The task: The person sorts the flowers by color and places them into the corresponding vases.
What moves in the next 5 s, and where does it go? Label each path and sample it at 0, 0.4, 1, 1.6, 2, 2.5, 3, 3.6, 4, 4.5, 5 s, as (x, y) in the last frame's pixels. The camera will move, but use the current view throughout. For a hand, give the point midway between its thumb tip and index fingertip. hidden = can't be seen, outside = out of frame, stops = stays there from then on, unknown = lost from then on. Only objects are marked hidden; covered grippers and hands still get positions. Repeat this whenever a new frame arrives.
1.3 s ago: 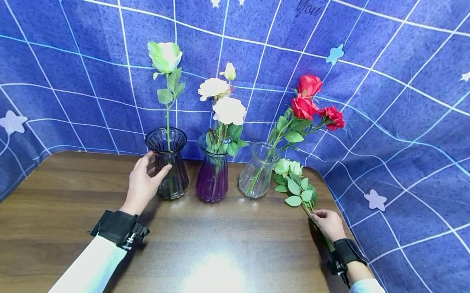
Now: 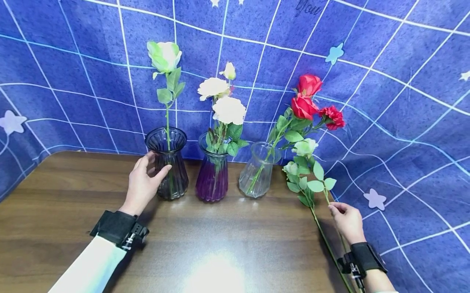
pale green rose with broad leaves: (325, 192) (355, 180) (377, 163) (381, 159) (371, 153) (351, 139) (319, 118) (285, 70) (260, 36) (229, 7) (219, 7)
right hand: (325, 205) (350, 192) (365, 178) (367, 172) (356, 167) (337, 153) (305, 133) (269, 91) (244, 59) (219, 21) (207, 27)

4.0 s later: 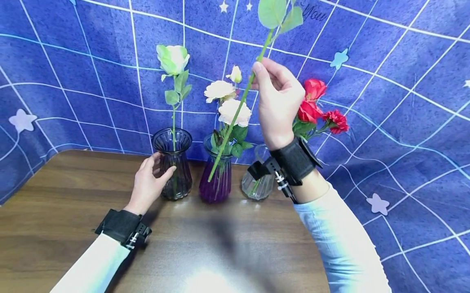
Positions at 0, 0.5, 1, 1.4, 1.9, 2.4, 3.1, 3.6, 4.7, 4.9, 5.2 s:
pale green rose with broad leaves: (268, 41) (239, 13) (230, 13) (221, 18) (204, 38) (190, 71) (184, 99) stops
right hand: (252, 63) (228, 26) (217, 32) (209, 32) (192, 58) (180, 90) (177, 112) (177, 115) (193, 104) (209, 102) (238, 109)

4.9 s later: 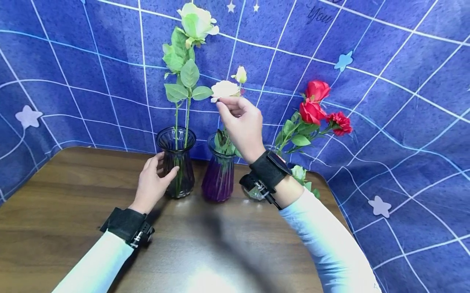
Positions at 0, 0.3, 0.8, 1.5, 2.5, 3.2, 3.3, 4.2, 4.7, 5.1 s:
pale green rose with thick stem: (312, 191) (312, 191) (312, 191) (312, 191) (312, 191) (321, 214) (321, 214) (347, 205) (365, 194) (382, 177)
right hand: (215, 102) (243, 109) (284, 128) (319, 175) (316, 219) (315, 223) (314, 224) (333, 209) (356, 191) (359, 173)

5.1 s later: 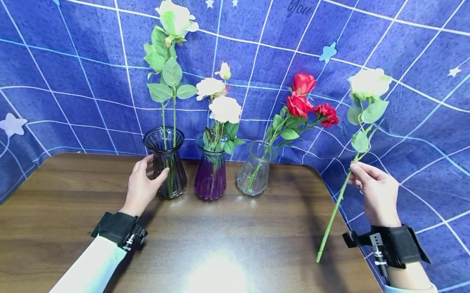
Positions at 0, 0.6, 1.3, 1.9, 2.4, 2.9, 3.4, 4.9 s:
pale green rose with thick stem: (353, 164) (327, 120) (283, 95) (252, 70) (218, 46) (195, 35) (183, 42) (169, 114)
right hand: (345, 164) (315, 126) (272, 105) (242, 80) (208, 56) (186, 42) (177, 48) (163, 118)

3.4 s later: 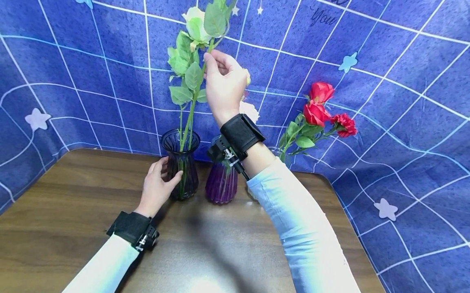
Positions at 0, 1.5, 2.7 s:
pale green rose with thick stem: (211, 48) (188, 116) (181, 125)
right hand: (203, 53) (182, 120) (180, 129)

